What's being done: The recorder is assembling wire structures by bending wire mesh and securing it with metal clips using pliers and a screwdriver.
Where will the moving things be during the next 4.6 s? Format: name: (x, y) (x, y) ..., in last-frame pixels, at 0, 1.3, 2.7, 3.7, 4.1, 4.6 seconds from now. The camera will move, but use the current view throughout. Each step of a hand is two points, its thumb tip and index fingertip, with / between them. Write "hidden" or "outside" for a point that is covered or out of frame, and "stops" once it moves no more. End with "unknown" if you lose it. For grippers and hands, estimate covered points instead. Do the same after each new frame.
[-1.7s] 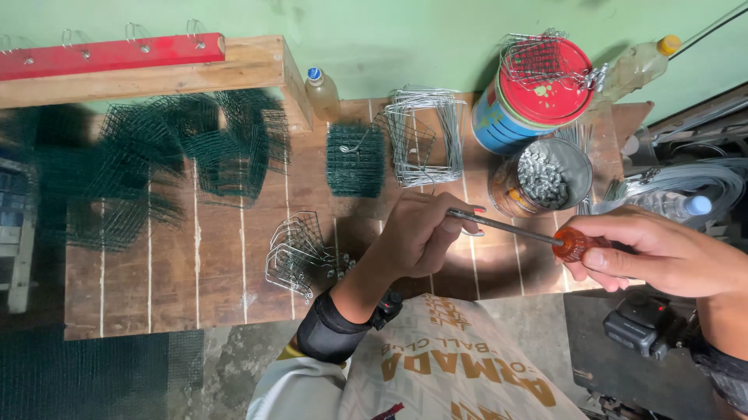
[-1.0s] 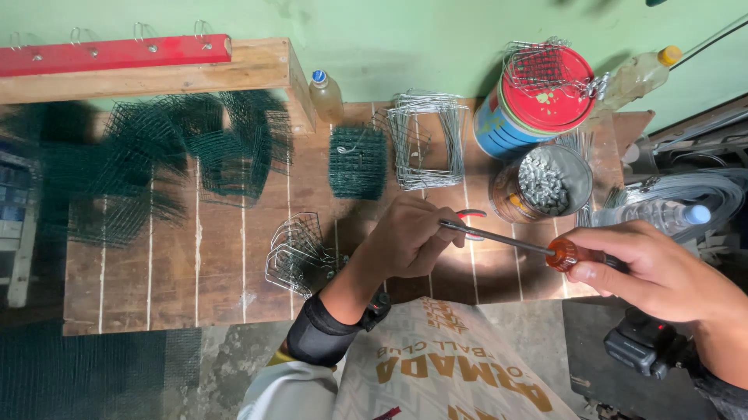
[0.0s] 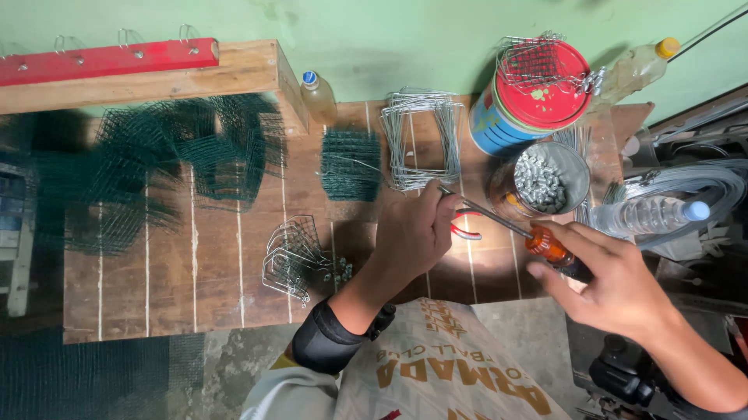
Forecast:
orange-handled screwdriver: (529, 237) (585, 275) (556, 249) (541, 249) (545, 255) (545, 264)
wire mesh piece with hook and coil spring: (383, 181) (435, 207) (408, 206) stops
left hand: (455, 198)/(445, 199) (487, 235)/(497, 259) (492, 205)/(474, 218) (494, 198)/(465, 214) (493, 201)/(463, 217) (496, 216)/(472, 229)
right hand: (537, 270)/(540, 226) (620, 307)/(606, 263) (570, 268)/(587, 235) (547, 269)/(563, 233) (555, 289)/(561, 247) (560, 303)/(558, 260)

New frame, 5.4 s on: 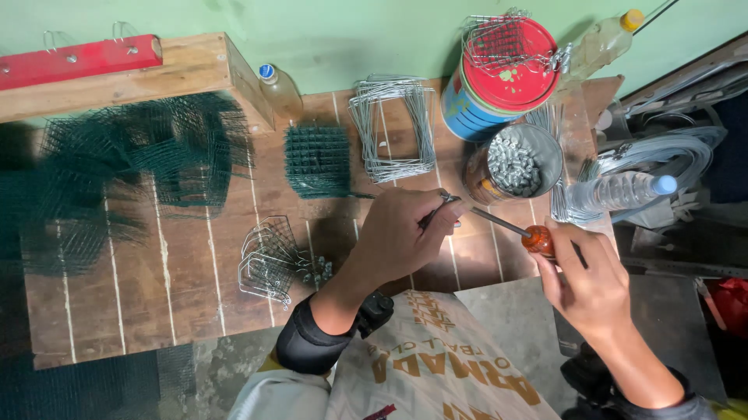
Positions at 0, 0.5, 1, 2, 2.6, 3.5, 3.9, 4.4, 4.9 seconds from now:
orange-handled screwdriver: (525, 234) (520, 240) (517, 237) (510, 248) (517, 264) (518, 258) (519, 251) (526, 257) (530, 253)
wire mesh piece with hook and coil spring: (372, 196) (370, 192) (378, 181) (375, 199) (379, 198) (360, 202) (372, 183) (380, 172) (379, 167)
left hand: (464, 206)/(441, 228) (465, 211)/(445, 205) (469, 210)/(457, 200) (469, 211)/(460, 183) (474, 228)/(467, 215) (460, 223)/(455, 185) (462, 220)/(456, 178) (470, 226)/(435, 220) (474, 226)/(451, 224)
right hand: (539, 254)/(550, 222) (539, 274)/(542, 233) (533, 267)/(538, 232) (525, 281)/(527, 244) (538, 294)/(517, 253) (545, 299)/(539, 253) (536, 283)/(546, 246) (540, 286)/(557, 254) (546, 271)/(557, 257)

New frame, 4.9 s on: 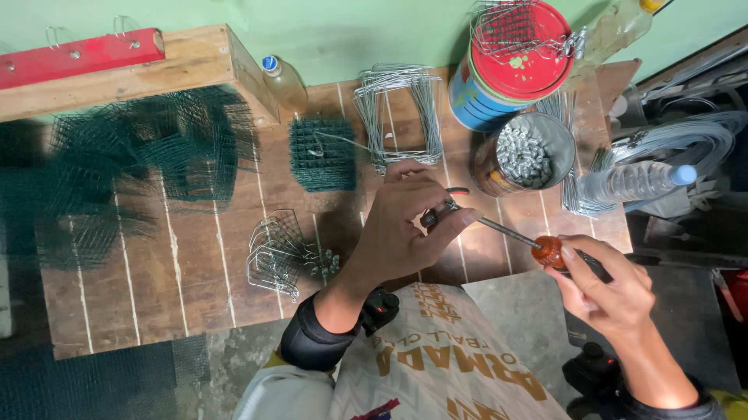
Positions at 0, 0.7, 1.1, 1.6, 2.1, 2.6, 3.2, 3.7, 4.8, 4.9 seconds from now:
orange-handled screwdriver: (535, 245) (533, 238) (529, 240) (523, 233) (525, 245) (513, 234) (517, 238) (519, 249) (507, 234) (502, 234)
wire mesh piece with hook and coil spring: (376, 161) (378, 171) (377, 179) (376, 174) (364, 192) (359, 200) (362, 190) (370, 191) (366, 195) (364, 195)
left hand: (475, 221)/(452, 218) (473, 208)/(450, 214) (475, 212)/(468, 205) (469, 210)/(465, 186) (467, 203)/(463, 160) (458, 191)/(442, 143) (466, 196)/(443, 139) (466, 205)/(449, 139) (457, 205)/(433, 134) (457, 208)/(430, 134)
right hand: (551, 264)/(563, 249) (550, 268)/(561, 232) (540, 268)/(562, 223) (539, 259)/(555, 229) (552, 284)/(549, 245) (529, 266)/(541, 237) (535, 273)/(545, 235) (554, 279)/(540, 246) (516, 254)/(530, 232) (511, 257)/(525, 231)

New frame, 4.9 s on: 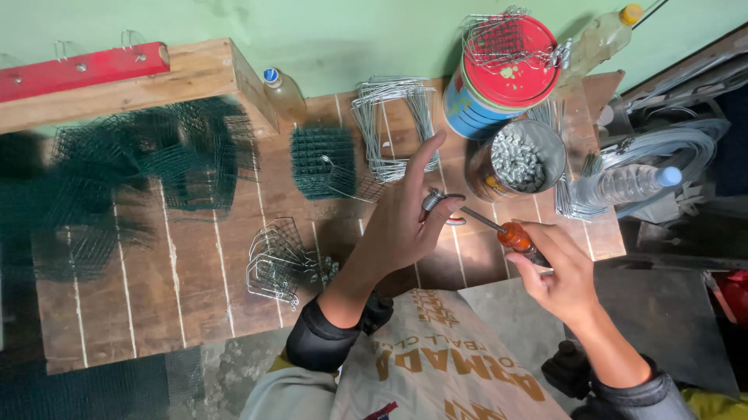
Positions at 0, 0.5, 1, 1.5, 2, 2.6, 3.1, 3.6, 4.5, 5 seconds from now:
orange-handled screwdriver: (503, 230) (410, 239) (289, 240) (295, 234) (308, 227) (272, 225) (261, 229) (363, 239) (360, 250) (360, 250)
wire mesh piece with hook and coil spring: (372, 190) (322, 208) (248, 224) (217, 239) (212, 232) (201, 220) (195, 217) (226, 183) (257, 224) (303, 213)
red-handled long-nose pliers: (451, 212) (451, 212) (451, 212) (451, 212) (451, 212) (451, 212) (451, 212) (451, 212) (402, 213) (374, 206)
left hand: (462, 202)/(435, 131) (396, 217)/(376, 155) (332, 233)/(311, 224) (305, 226)/(289, 235) (300, 219)/(286, 225) (283, 208)/(276, 199) (278, 203)/(263, 196) (239, 205)/(233, 188) (201, 215)/(225, 212) (272, 204)/(292, 207)
right hand: (512, 253)/(525, 226) (470, 245)/(474, 220) (410, 261)/(410, 234) (388, 255)/(384, 230) (391, 251)/(389, 219) (383, 262)/(375, 245) (374, 252)/(376, 231) (406, 250)/(396, 233) (444, 222)/(441, 205) (439, 208)/(448, 200)

